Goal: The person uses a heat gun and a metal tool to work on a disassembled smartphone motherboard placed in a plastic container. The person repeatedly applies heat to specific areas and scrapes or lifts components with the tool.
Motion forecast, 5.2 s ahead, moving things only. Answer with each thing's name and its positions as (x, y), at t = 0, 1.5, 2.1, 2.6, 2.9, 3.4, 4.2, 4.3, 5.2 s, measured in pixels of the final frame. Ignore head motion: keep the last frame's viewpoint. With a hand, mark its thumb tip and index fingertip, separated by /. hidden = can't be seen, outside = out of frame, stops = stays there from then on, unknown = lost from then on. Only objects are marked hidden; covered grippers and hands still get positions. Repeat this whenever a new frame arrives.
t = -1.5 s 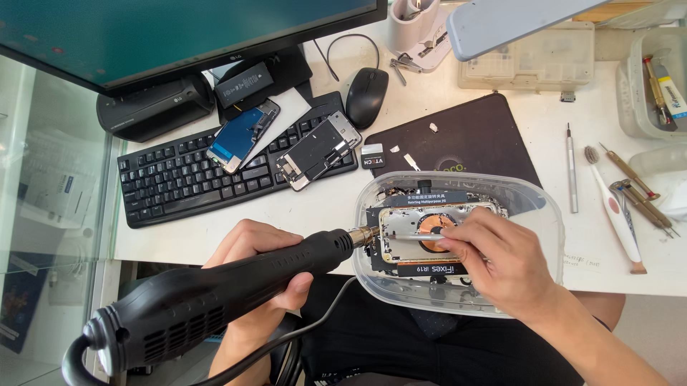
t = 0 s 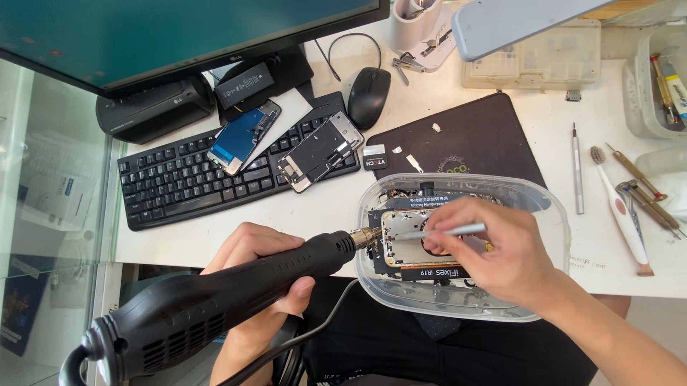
silver metal scraping knife: (436, 233) (441, 224) (441, 218) (443, 218) (443, 217) (442, 219) (442, 220) (447, 214) (443, 220)
right hand: (435, 237)/(440, 232) (445, 224)/(442, 217) (444, 216)/(442, 213) (447, 214)/(444, 211) (448, 214)/(445, 210) (445, 217)/(440, 213) (447, 219)/(443, 214) (454, 214)/(450, 206) (449, 219)/(444, 210)

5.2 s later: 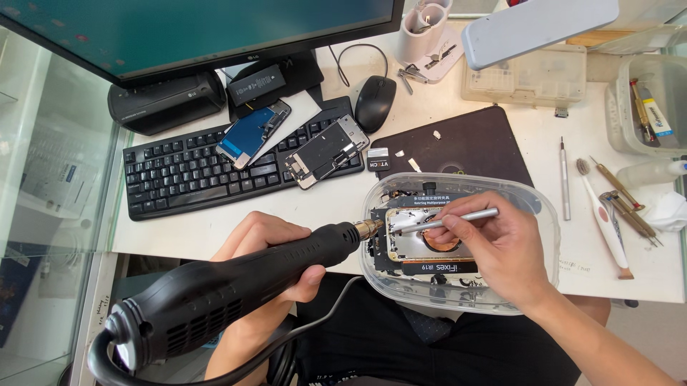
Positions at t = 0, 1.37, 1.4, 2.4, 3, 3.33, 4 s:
silver metal scraping knife: (445, 222) (450, 220) (450, 221) (437, 250) (430, 212) (435, 211) (438, 211)
left hand: (335, 264)/(303, 235) (336, 264)/(304, 236) (336, 264)/(305, 236) (336, 265)/(302, 238) (346, 276)/(319, 252) (346, 273)/(316, 249) (341, 273)/(314, 248)
right hand: (451, 221)/(446, 213) (453, 218)/(450, 213) (453, 217)/(449, 213) (422, 242)/(436, 239) (429, 210)/(432, 210) (436, 205)/(435, 206) (441, 202)/(438, 203)

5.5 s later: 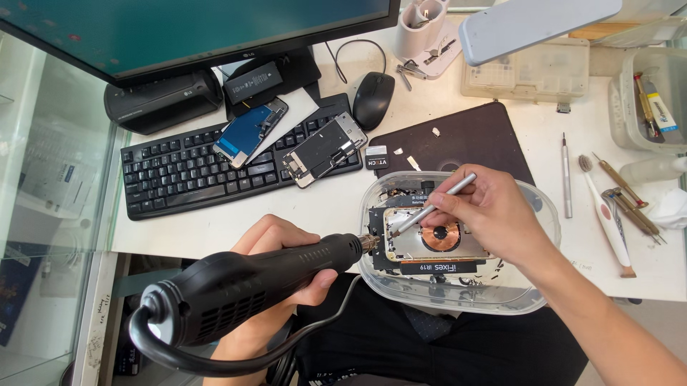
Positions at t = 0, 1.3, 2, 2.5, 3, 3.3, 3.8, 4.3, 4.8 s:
silver metal scraping knife: (434, 206) (437, 206) (433, 207) (433, 205) (434, 204) (434, 205) (435, 210) (437, 214) (445, 291)
right hand: (436, 196)/(436, 196) (440, 196)/(441, 188) (437, 200)/(438, 192) (435, 196)/(436, 190) (437, 194)/(437, 189) (437, 194)/(437, 190) (439, 205)/(439, 202) (443, 203)/(443, 202) (449, 294)/(454, 276)

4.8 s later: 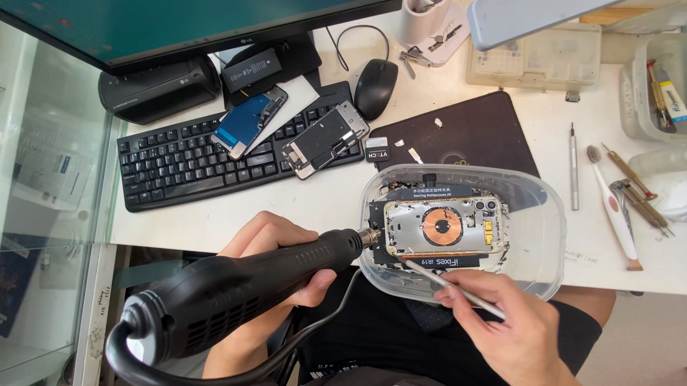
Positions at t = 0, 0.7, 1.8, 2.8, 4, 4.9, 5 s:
black heat gun: (242, 282) (243, 284) (246, 293) stops
left hand: (343, 269)/(316, 246) (342, 268)/(313, 243) (351, 279)/(316, 246) stops
right hand: (452, 288)/(457, 270) (441, 300)/(444, 283) (441, 293)/(446, 279) (442, 292)/(443, 274) stops

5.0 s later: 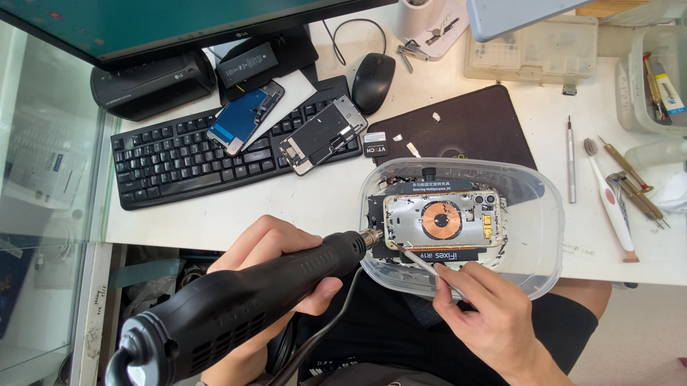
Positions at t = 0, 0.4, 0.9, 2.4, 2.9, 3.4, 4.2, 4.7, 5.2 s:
right hand: (439, 283)/(442, 265) (433, 283)/(436, 268) (429, 286)/(433, 273) (427, 286)/(431, 273) (423, 287)/(425, 274) (423, 286)/(425, 270) stops

